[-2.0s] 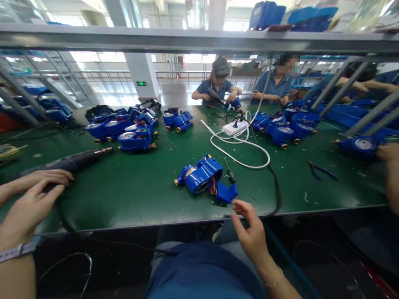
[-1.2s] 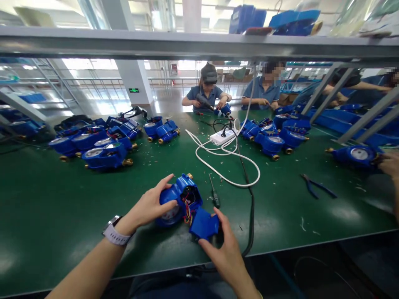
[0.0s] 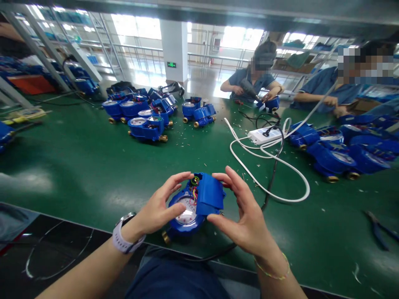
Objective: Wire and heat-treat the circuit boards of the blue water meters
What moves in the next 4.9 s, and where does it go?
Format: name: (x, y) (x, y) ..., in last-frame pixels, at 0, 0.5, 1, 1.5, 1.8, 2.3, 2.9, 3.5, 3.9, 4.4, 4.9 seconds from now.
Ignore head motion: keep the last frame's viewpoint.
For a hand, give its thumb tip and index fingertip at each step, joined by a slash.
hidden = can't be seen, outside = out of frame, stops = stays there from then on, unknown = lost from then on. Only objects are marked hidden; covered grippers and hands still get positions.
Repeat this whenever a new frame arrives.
blue water meter with wired display module: (190, 206) (191, 206) (191, 207) (192, 208) (193, 210) (197, 210) stops
left hand: (188, 204)/(189, 174) (192, 178)/(205, 177) (193, 174)/(205, 171) (193, 186)/(205, 173) (194, 192)/(205, 176) (196, 200)/(208, 178) (200, 207)/(207, 177) (201, 207)/(207, 178) (200, 205)/(207, 177) stops
right hand: (209, 212)/(227, 168) (217, 183)/(212, 164) (209, 203)/(209, 175) (214, 204)/(211, 179) (219, 203)/(214, 181) (228, 201)/(221, 182) (229, 196)/(219, 182) stops

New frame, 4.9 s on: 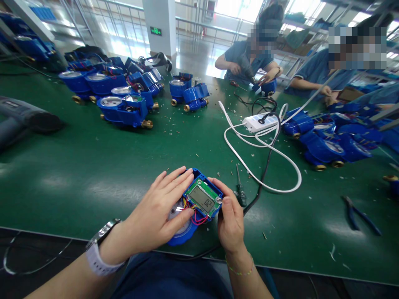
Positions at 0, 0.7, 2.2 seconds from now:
left hand: (189, 208)/(198, 176) (189, 209)/(197, 178) (190, 180)/(195, 160)
right hand: (224, 196)/(213, 181) (225, 198)/(214, 188) (205, 209)/(204, 195)

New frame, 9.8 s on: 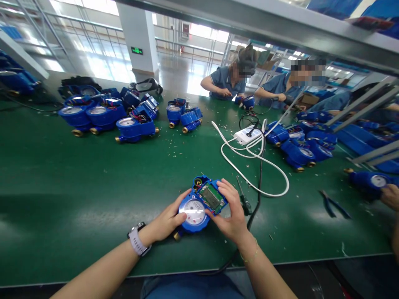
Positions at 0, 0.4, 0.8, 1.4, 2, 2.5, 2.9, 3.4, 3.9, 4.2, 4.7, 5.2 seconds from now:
left hand: (188, 213)/(192, 190) (188, 214)/(191, 191) (188, 214)/(191, 191) (188, 213)/(191, 191) (187, 212)/(190, 190) (189, 199)/(184, 175) (171, 188)/(183, 178) (169, 181)/(187, 178) (169, 178)/(186, 176) (168, 178)/(181, 171) (187, 192)/(187, 165) (180, 175)/(184, 173)
right hand: (208, 209)/(218, 190) (210, 208)/(223, 184) (213, 205)/(224, 184) (215, 205)/(224, 185) (211, 188)/(214, 171) (185, 217)/(186, 182) (211, 196)/(209, 173) (200, 206)/(201, 202) (201, 201)/(200, 199) (202, 201)/(200, 193) (202, 185)/(195, 176) (204, 185)/(199, 185)

